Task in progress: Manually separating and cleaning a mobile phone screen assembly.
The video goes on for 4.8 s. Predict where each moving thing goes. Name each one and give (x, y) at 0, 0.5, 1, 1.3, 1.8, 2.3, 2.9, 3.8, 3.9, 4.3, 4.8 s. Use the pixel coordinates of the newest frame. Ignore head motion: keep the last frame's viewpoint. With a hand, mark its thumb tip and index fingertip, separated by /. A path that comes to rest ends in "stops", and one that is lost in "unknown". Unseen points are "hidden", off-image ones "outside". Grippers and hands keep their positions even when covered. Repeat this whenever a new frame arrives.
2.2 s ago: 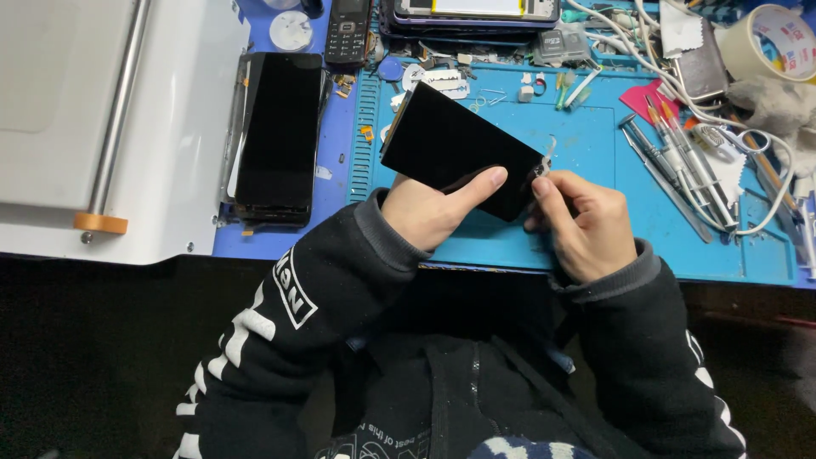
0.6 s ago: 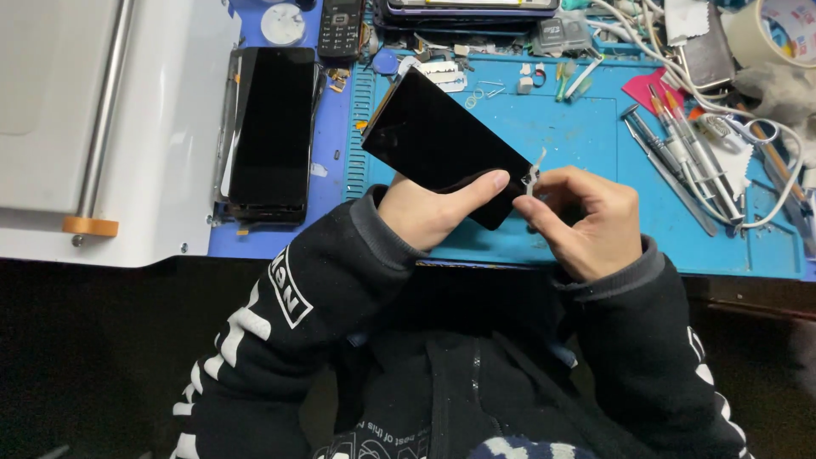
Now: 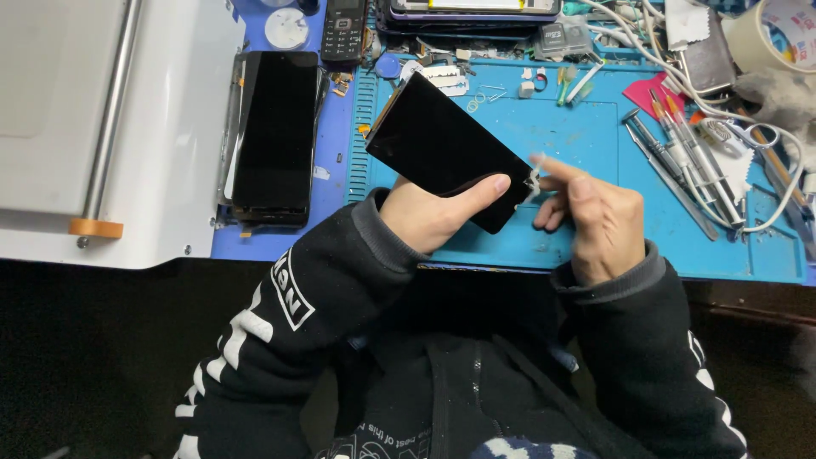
translucent adhesive strip: (532, 182) (535, 182) (533, 180) (539, 182) (539, 189) (537, 182) (537, 193) (529, 188) (528, 189) (538, 198) hidden
right hand: (572, 176)/(541, 164) (540, 188)/(543, 186) (541, 183)/(545, 155) (540, 192)/(536, 183) (526, 199)/(537, 183) (553, 186)/(538, 176) (546, 186)/(536, 180) (527, 195)/(536, 181) (531, 195)/(535, 190) (548, 185)/(541, 187) (564, 179)/(542, 166)

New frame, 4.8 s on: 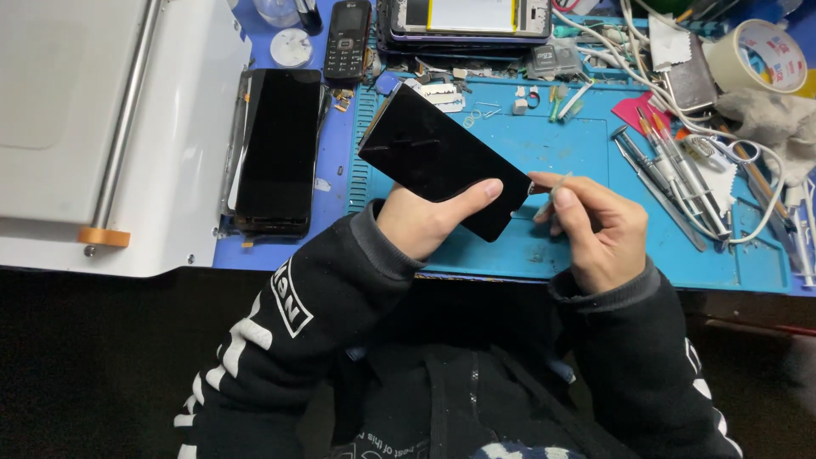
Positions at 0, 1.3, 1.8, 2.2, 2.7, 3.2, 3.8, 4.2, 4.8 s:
black phone screen panel: (444, 161) (454, 164) (456, 166) (449, 164) (441, 159) (456, 171) (470, 150) (493, 177) (502, 174)
left hand: (494, 188)/(499, 182) (501, 196)/(502, 195) (504, 203)/(510, 203) (499, 196)/(501, 192) (492, 186)/(496, 187) (504, 209)/(502, 199) (464, 150)/(475, 163) (456, 150)/(479, 186) (463, 154)/(484, 170)
right hand: (559, 191)/(537, 179) (546, 197)/(536, 189) (542, 196)/(537, 195) (545, 197)/(539, 183) (553, 195)/(552, 190) (548, 198)/(545, 206) (530, 218)/(539, 220) (534, 210)/(536, 208) (530, 213)/(533, 215)

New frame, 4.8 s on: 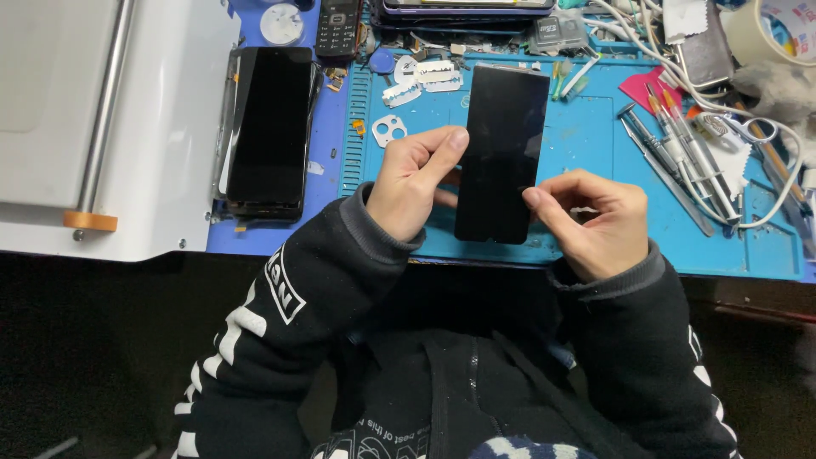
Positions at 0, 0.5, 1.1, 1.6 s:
black phone screen panel: (502, 154) (486, 201) (504, 210) (495, 207)
left hand: (460, 134)/(483, 151) (483, 174)/(486, 168) (475, 206)/(499, 181) (471, 207)/(482, 193)
right hand: (531, 195)/(535, 197) (626, 160)/(612, 169) (696, 157)/(668, 176) (568, 197)/(567, 206)

